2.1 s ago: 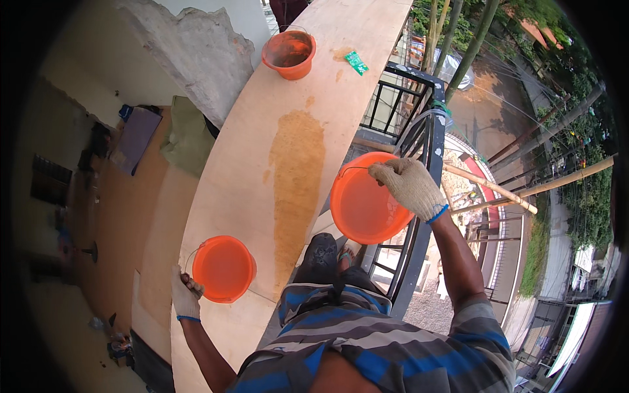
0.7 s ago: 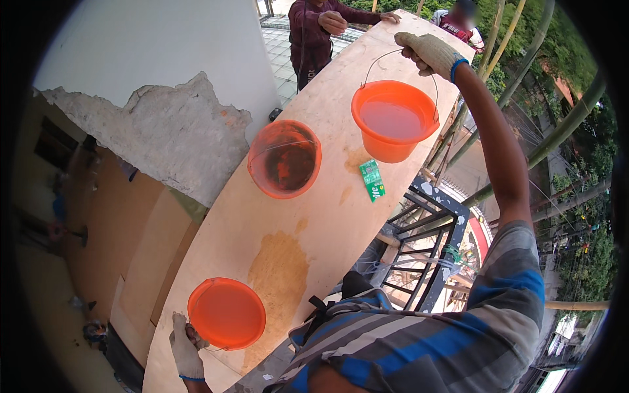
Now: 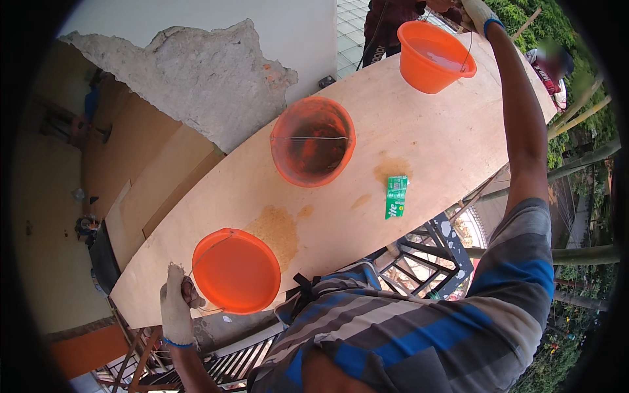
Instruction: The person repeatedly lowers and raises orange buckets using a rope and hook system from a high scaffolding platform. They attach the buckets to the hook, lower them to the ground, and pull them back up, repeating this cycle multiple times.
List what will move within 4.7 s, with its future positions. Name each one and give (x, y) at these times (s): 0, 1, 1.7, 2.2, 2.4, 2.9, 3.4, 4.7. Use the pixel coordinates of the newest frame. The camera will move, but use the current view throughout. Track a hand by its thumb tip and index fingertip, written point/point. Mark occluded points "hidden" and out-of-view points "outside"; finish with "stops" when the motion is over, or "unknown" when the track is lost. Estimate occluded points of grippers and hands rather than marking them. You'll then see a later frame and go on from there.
orange bucket of water: (434, 57) (382, 2) hidden hidden hidden hidden hidden hidden
orange bucket of water: (236, 271) (317, 210) (423, 139) (435, 79) (434, 73) (417, 63) (392, 42) hidden
dirty empty orange bucket: (313, 141) (313, 141) (310, 145) (267, 168) (218, 228) (187, 376) outside (204, 361)
left hand: (170, 266)/(183, 294) (294, 193)/(290, 202) (311, 127)/(295, 116) (229, 140)/(228, 163) (146, 229)/(157, 250) outside outside (179, 373)/(186, 370)
right hand: outside/(449, 8) (308, 241)/(304, 235) (474, 73)/(474, 95) (464, 17)/(467, 29) (461, 9)/(461, 21) outside/(437, 5) (377, 2)/(380, 9) (183, 362)/(174, 367)

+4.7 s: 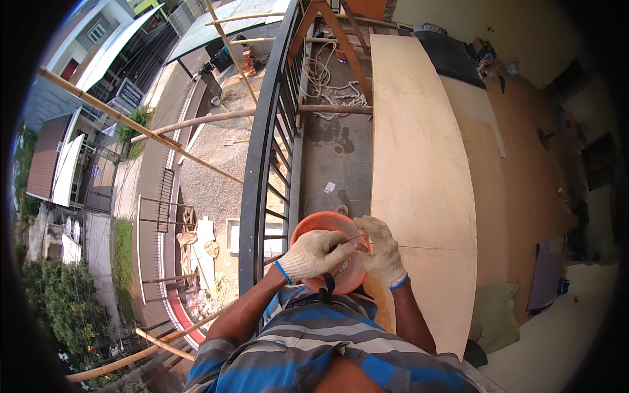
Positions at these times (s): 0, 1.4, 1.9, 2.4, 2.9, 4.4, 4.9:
dirty empty orange bucket: (330, 252) (433, 58) (417, 24) (362, 19) (331, 7) (252, 8) (267, 14)
hoisting rope with metal hook: (326, 84) (326, 84) (326, 84) (326, 84) (326, 84) (326, 84) outside
left hand: (350, 249)/(343, 249) outside outside outside outside/(277, 1) outside outside
right hand: (357, 249)/(359, 227) (462, 46)/(461, 52) (437, 11)/(436, 15) (369, 12)/(369, 15) (336, 6)/(335, 9) (248, 3)/(245, 6) (261, 11)/(259, 14)

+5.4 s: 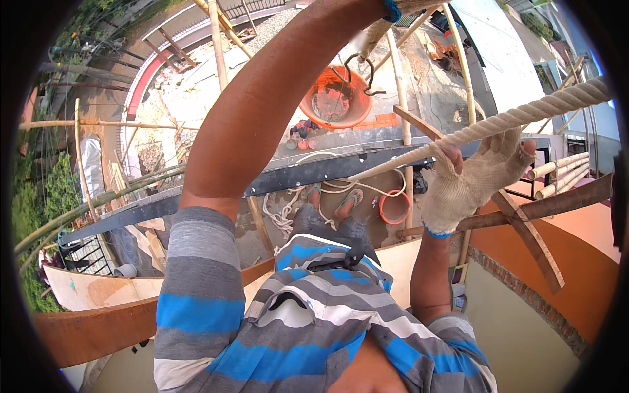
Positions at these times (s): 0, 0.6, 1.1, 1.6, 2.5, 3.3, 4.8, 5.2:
hoisting rope with metal hook: (472, 133) (433, 136) (461, 179) (461, 188) (474, 191) (472, 209) (446, 207) (449, 199)
right hand: (426, 155)/(471, 131) (397, 145)/(390, 142) (440, 164)/(433, 163) (438, 173)/(431, 172) (441, 183)/(439, 183) (443, 196)/(439, 199) (416, 201)/(413, 197) (424, 191)/(422, 187)

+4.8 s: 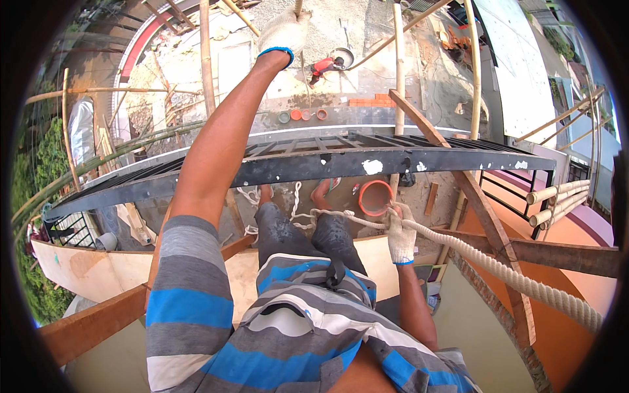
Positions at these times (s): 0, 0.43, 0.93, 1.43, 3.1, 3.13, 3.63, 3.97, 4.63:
hoisting rope with metal hook: (423, 231) (428, 223) (428, 215) (414, 186) (538, 42) (525, 103) (427, 171) (399, 139) (378, 154)
left hand: (309, 16)/(297, 19) (308, 50)/(293, 56) (293, 66)/(275, 70) unknown
right hand: (391, 211)/(390, 205) (402, 203)/(401, 197) (404, 202)/(401, 201) (350, 185)/(352, 186) (362, 184)/(360, 160) (386, 167)/(378, 132) (584, 251)/(591, 194) (319, 182)/(321, 175) unknown

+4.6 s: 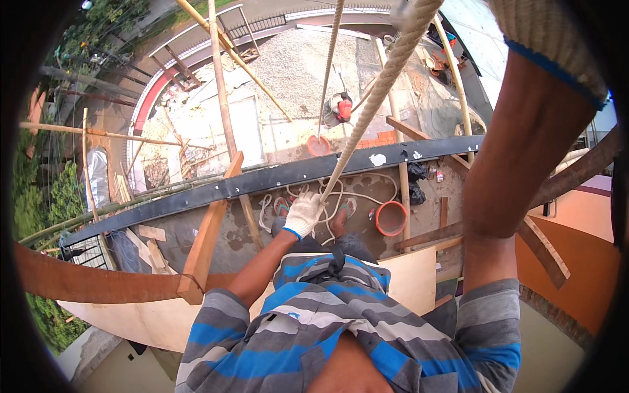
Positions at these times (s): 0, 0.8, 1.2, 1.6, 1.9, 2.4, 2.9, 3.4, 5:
worn orange bucket of water: (318, 146) (318, 146) (318, 146) (318, 146) (343, 82) (338, 104) (358, 93) (435, 196) (368, 241)
hoisting rope with metal hook: (364, 120) (290, 93) (283, 105) (191, 44) (185, 93) (299, 25) (301, 17) (265, 8) hidden
left hand: (315, 205)/(311, 200) (304, 113)/(308, 102) (298, 151)/(301, 107) (217, 70)/(238, 82) (215, 117)/(225, 113) (318, 44)/(320, 44) (314, 43)/(304, 37) (290, 26)/(279, 31) unknown
right hand: outside (342, 88)/(332, 66) (297, 165)/(304, 143) (349, 88)/(357, 75) (329, 66)/(324, 67) (325, 68)/(321, 75) (359, 79)/(349, 74) (466, 208)/(448, 211) (373, 251)/(373, 252)

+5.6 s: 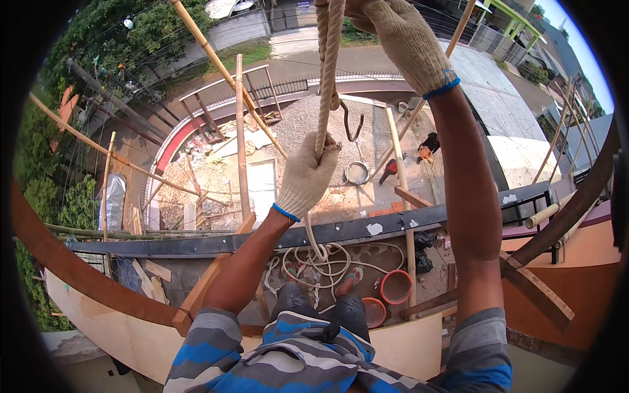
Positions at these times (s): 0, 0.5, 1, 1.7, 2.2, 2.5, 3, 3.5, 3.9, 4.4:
hoisting rope with metal hook: (323, 118) (296, 138) (292, 128) (336, 172) (423, 240) (453, 254) (452, 253) (440, 264) (426, 278) (417, 299)
left hand: (336, 150)/(331, 145) (304, 145)/(302, 132) (314, 120)/(309, 111) (386, 94)/(368, 58) unknown

